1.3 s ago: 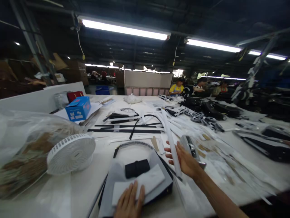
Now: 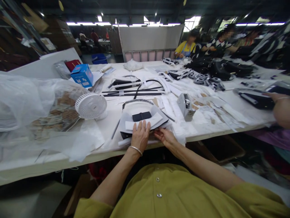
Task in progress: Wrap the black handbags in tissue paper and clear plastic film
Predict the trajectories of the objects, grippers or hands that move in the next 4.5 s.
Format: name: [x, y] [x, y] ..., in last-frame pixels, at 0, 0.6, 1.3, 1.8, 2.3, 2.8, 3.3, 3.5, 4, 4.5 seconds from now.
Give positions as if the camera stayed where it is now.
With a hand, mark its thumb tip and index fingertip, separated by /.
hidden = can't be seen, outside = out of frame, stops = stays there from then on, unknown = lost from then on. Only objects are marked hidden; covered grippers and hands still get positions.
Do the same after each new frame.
black handbag with white tissue padding: [143, 121] [144, 121] [144, 122] [143, 121] [143, 120] [142, 119] [140, 117] stops
long tissue-wrapped strap: [140, 137] [143, 140] [145, 137] [143, 134] [143, 133] [142, 130] [138, 128] [137, 130] [140, 125] [140, 122]
white tissue paper strip: hidden hidden hidden hidden hidden hidden hidden hidden [181, 123] [176, 128]
left hand: [147, 132]/[149, 123] [146, 134]/[150, 126] [146, 132]/[149, 125] [144, 131]/[148, 123] [146, 131]/[148, 124] [146, 127]/[147, 122] [142, 127]/[145, 117] [142, 125]/[144, 119] [137, 124]/[141, 118] [135, 123]/[137, 115]
right hand: [157, 127]/[160, 127] [155, 139]/[155, 138] [155, 134]/[149, 130] [154, 129]/[147, 127] [153, 128]/[147, 127] [153, 127]/[147, 123] [149, 120]/[147, 118] [149, 122]/[147, 121] [178, 109]/[174, 107] [172, 120]/[173, 121]

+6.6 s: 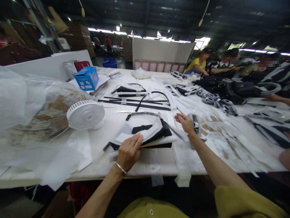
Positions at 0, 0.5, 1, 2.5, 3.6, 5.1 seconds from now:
black handbag with white tissue padding: [143, 134] [146, 137] [145, 137] [144, 137] [140, 140] [139, 142]
long tissue-wrapped strap: [146, 145] [139, 164] stops
white tissue paper strip: [155, 160] [155, 160] [157, 165] [157, 166] [152, 168] [153, 172]
left hand: [137, 145]/[144, 136] [149, 151]/[152, 145] [147, 151]/[150, 145] [146, 151]/[149, 145] [140, 155]/[144, 149] [143, 153]/[149, 149]
right hand: [178, 115]/[177, 115] [146, 122]/[149, 121] [151, 125]/[151, 123] [148, 120]/[150, 117] [153, 125]/[150, 116] [155, 160]/[151, 155]

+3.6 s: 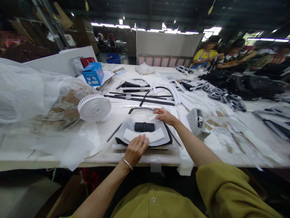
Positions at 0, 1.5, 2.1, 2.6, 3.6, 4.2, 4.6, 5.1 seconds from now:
white tissue paper strip: [155, 156] [156, 159] [157, 162] [158, 167] [156, 154] [157, 154] stops
left hand: [144, 144]/[148, 139] [148, 143]/[153, 140] [150, 149]/[160, 144] [150, 149]/[161, 144] [151, 149]/[160, 145] [153, 146]/[161, 143] [153, 146]/[159, 145] [154, 146]/[159, 148]
right hand: [157, 118]/[154, 110] [159, 150]/[155, 145] [164, 172]/[157, 167] [164, 172]/[157, 174] [140, 125]/[141, 113] [154, 132]/[150, 126] [161, 142]/[157, 142] [162, 158]/[159, 150]

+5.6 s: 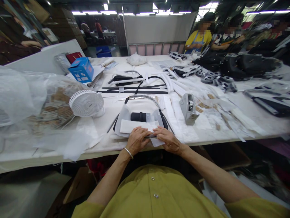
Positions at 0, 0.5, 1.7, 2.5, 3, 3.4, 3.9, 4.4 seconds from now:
white tissue paper strip: [155, 139] [155, 139] [152, 124] stops
left hand: [148, 138]/[152, 134] [151, 139]/[151, 136] [151, 134]/[154, 130] [154, 137]/[153, 129] [152, 135]/[153, 129] stops
right hand: [160, 141]/[155, 141] [160, 142]/[156, 143] [152, 123]/[153, 124] [158, 138]/[153, 134] [196, 110]/[194, 108] [192, 107]/[193, 111] [193, 107]/[195, 110] [189, 104]/[192, 110]

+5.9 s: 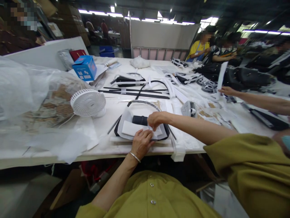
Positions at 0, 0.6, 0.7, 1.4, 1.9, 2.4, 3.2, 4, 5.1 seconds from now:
left hand: [153, 140]/[154, 135] [153, 140]/[155, 134] [153, 140]/[154, 134] [153, 138]/[154, 134] [154, 138]/[154, 133] [153, 140]/[154, 134] [154, 140]/[154, 134] [153, 140]/[155, 134] [140, 131]/[142, 125]
right hand: [150, 131]/[152, 126] [152, 126]/[147, 114] [152, 125]/[148, 112] [197, 117]/[198, 121] [202, 116]/[203, 119] [194, 130]/[195, 133] [151, 130]/[149, 126] [149, 120]/[146, 112] [144, 144]/[142, 125]

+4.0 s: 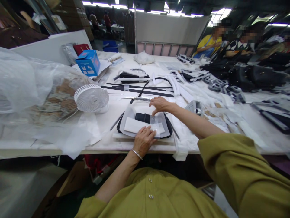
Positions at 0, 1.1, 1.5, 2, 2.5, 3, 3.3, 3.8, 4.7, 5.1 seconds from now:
left hand: [156, 139]/[157, 133] [142, 129]/[145, 123] [137, 129]/[140, 126] [133, 134]/[137, 125] [130, 135]/[133, 128] [127, 132]/[130, 132] [123, 132]/[129, 131] [128, 137]/[130, 132] [128, 137]/[133, 131] [130, 132]/[134, 126]
right hand: [151, 119]/[148, 110] [146, 142]/[145, 123] [154, 133]/[145, 127] [139, 134]/[135, 124] [138, 134]/[133, 129] [139, 134]/[136, 124] [139, 134]/[134, 126] [136, 136]/[132, 128] [136, 135]/[132, 127] [134, 135]/[132, 124]

